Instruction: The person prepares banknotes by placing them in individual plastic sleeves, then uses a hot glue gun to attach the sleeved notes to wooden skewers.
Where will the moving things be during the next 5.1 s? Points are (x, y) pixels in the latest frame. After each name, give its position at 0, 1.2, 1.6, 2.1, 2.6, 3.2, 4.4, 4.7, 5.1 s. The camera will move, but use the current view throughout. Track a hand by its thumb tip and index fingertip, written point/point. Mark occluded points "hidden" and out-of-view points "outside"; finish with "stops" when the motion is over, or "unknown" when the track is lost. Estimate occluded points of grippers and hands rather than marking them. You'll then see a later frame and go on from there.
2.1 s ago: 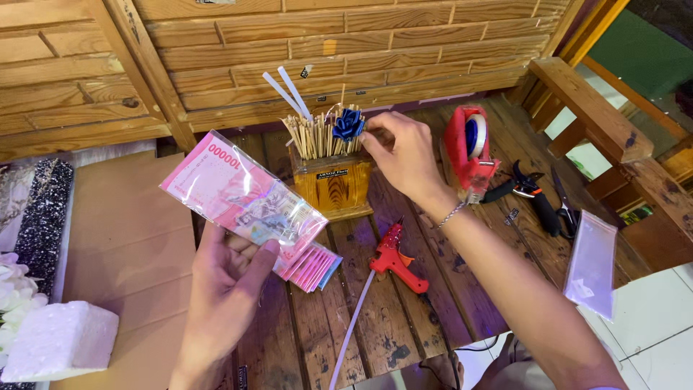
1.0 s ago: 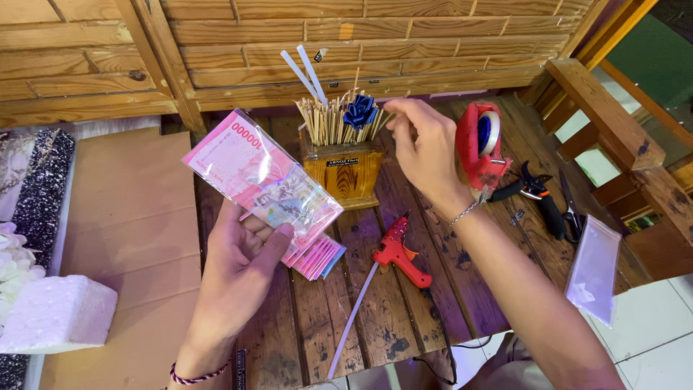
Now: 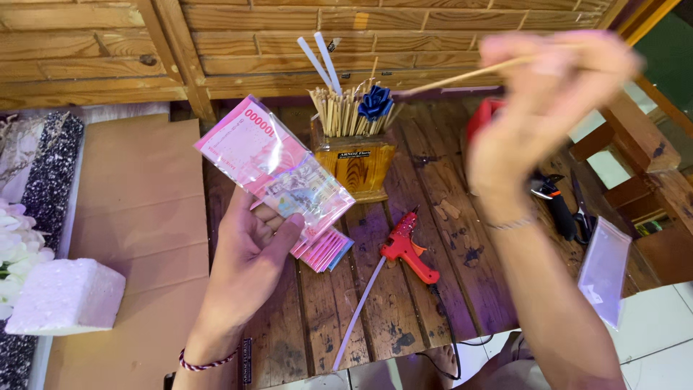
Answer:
pink banknote in plastic sleeve: (275, 172) (312, 183) (315, 183) (317, 184) (328, 195) (322, 198) (348, 205) (369, 219) (388, 220)
wooden skewer: (493, 68) (381, 255) (378, 252) (377, 256) (379, 256) (381, 269) (395, 279) (402, 288) (406, 280)
left hand: (301, 220)/(290, 177) (331, 234)/(323, 193) (339, 235)/(331, 191) (342, 236)/(334, 192) (345, 233)/(340, 199) (339, 242)/(333, 215) (366, 250)/(368, 219) (379, 258)/(389, 225) (398, 258)/(410, 233)
right hand: (549, 58)/(544, 47) (392, 271)/(377, 265) (388, 270)/(374, 264) (386, 271)/(374, 268) (387, 273)/(374, 270) (521, 151)/(516, 158) (501, 164)/(497, 165) (410, 265)/(415, 202) (402, 248)/(419, 186)

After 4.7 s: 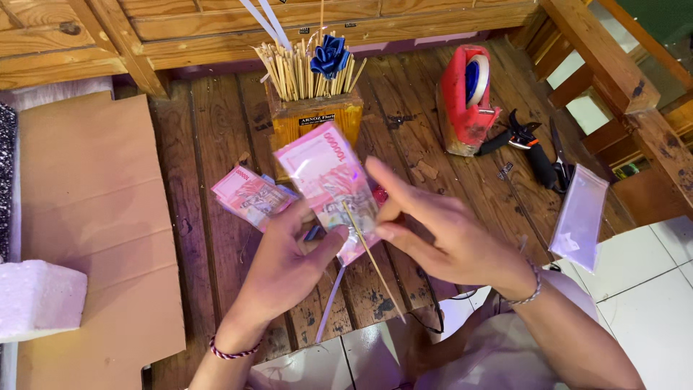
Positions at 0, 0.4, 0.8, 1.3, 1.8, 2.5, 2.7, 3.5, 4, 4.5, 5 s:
pink banknote in plastic sleeve: (332, 190) (352, 190) (346, 194) (332, 191) (311, 182) (313, 175) (330, 180) (342, 180) (330, 179) (335, 186) (330, 182)
wooden skewer: (372, 260) (376, 251) (379, 269) (364, 259) (360, 258) (360, 252) (367, 255) (375, 255) (366, 265) (363, 260) (361, 254)
left hand: (347, 231)/(355, 194) (364, 230)/(377, 201) (344, 220)/(362, 205) (338, 232)/(345, 209) (321, 223)/(314, 188) (327, 219)/(328, 184) (344, 238)/(343, 182) (367, 236)/(361, 186) (345, 233)/(342, 189) (343, 237)/(344, 186) (337, 224)/(339, 203)
right hand: (377, 236)/(376, 167) (371, 217)/(381, 149) (445, 144)/(442, 107) (478, 106)/(476, 108) (483, 116)/(481, 115) (417, 180)/(408, 183) (381, 237)/(381, 174) (369, 227)/(375, 171) (478, 106)/(480, 103) (482, 104)/(481, 101) (479, 118)/(475, 127)

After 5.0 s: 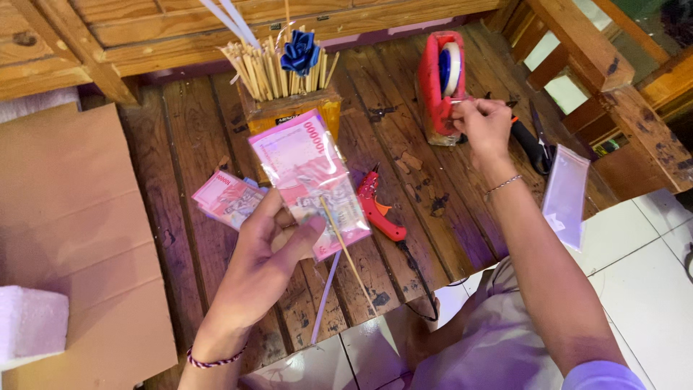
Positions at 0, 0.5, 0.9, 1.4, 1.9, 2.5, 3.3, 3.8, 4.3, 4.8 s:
pink banknote in plastic sleeve: (310, 184) (319, 190) (324, 188) (333, 195) (299, 189) (306, 186) (304, 180) (324, 182) (329, 176) (330, 173)
wooden skewer: (348, 255) (346, 257) (349, 252) (351, 257) (339, 252) (348, 255) (354, 253) (353, 254) (356, 254) (367, 241)
left hand: (321, 225)/(321, 204) (323, 219)/(332, 213) (332, 219)/(343, 193) (341, 223)/(349, 194) (306, 205)/(312, 187) (293, 199)/(309, 184) (326, 232)/(318, 178) (337, 225)/(342, 188) (345, 240)/(334, 182) (342, 241)/(334, 181)
right hand: (458, 106)/(455, 115) (435, 118)/(428, 116) (358, 207)/(387, 128) (343, 213)/(368, 139) (413, 150)/(410, 114) (463, 88)/(463, 84) (459, 100)/(457, 111) (355, 247)/(344, 176) (351, 240)/(373, 151) (376, 210)/(360, 181)

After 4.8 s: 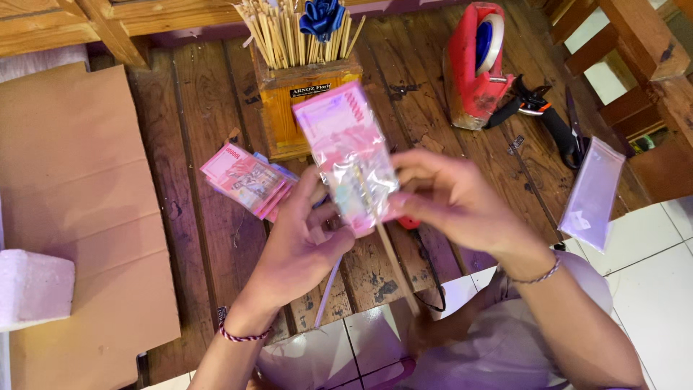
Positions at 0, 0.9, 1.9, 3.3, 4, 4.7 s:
pink banknote in plastic sleeve: (349, 158) (425, 141) (419, 142) stops
wooden skewer: (382, 233) (457, 200) (433, 213) stops
pink banknote in plastic sleeve: (241, 177) (219, 177) (202, 156) (320, 158) (285, 142) (254, 134)
red hot glue gun: (407, 220) (407, 220) (429, 143) (407, 207) (395, 220) (376, 234)
left hand: (356, 231)/(352, 166) (257, 192)/(203, 196) (220, 185)/(209, 157) (312, 178)/(336, 157) (278, 168)/(305, 143) (258, 165)/(275, 138)
right hand: (395, 201)/(380, 168) (437, 159)/(436, 132) (464, 168)/(438, 131) (403, 217)/(411, 217) (403, 224)/(419, 229) (395, 242)/(411, 233)

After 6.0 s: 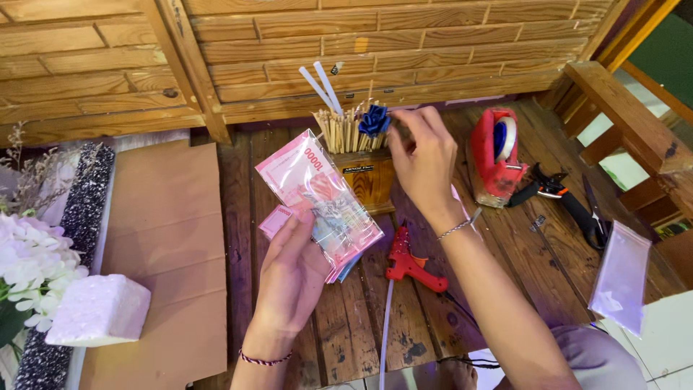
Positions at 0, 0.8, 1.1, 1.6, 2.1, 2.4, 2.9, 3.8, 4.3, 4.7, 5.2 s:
pink banknote in plastic sleeve: (319, 199) (321, 187) (313, 195) (295, 202) (297, 204) (309, 209) (307, 209) (351, 222) (352, 225) (361, 226) (375, 231)
wooden skewer: hidden (395, 128) (455, 128) (400, 228) (353, 262) (352, 261) (352, 260) (384, 283) (387, 288) (393, 294) (393, 287)
left hand: (309, 219)/(317, 201) (303, 206)/(317, 190) (301, 214)/(313, 191) (286, 225)/(295, 207) (288, 226)/(297, 208) (298, 228)/(305, 214) (297, 230)/(306, 211) (338, 240)/(348, 224) (338, 242)/(350, 224) (348, 247)/(363, 231) (375, 262)/(388, 234)
right hand: (394, 128)/(393, 112) (399, 117)/(398, 110) (539, 122)/(522, 108) (404, 251)/(392, 217) (365, 280)/(357, 278) (354, 272)/(354, 280) (355, 270)/(354, 277) (506, 159)/(500, 162) (508, 170)/(505, 171) (517, 174)/(513, 171) (397, 257)/(402, 191)

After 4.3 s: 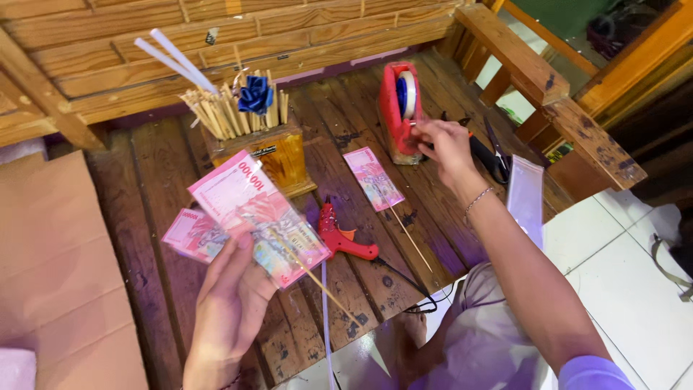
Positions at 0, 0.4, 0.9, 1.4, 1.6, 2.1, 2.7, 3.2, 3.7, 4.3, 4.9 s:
pink banknote in plastic sleeve: (261, 219) (272, 218) (284, 222) (291, 229) (272, 223) (285, 226) (280, 225) (287, 228) (299, 230) (313, 234) (299, 230)
wooden skewer: (313, 276) (320, 282) (314, 278) (319, 288) (305, 277) (317, 281) (316, 284) (315, 288) (316, 286) (316, 291) (326, 295)
left hand: (248, 242)/(260, 218) (261, 245)/(277, 223) (292, 254)/(302, 220) (290, 245)/(307, 220) (271, 243)/(292, 226) (280, 246)/(295, 226) (277, 247)/(290, 223) (282, 243)/(302, 225) (303, 274)/(313, 235) (316, 258)/(331, 237) (299, 264)/(306, 235)
right hand: (418, 126)/(415, 128) (426, 128)/(423, 126) (311, 246)/(299, 174) (309, 244)/(307, 168) (360, 183)/(354, 133) (417, 113)/(418, 115) (420, 129)/(419, 128) (426, 132)/(431, 133) (349, 219)/(334, 213) (321, 246)/(294, 209) (429, 103)/(430, 109)

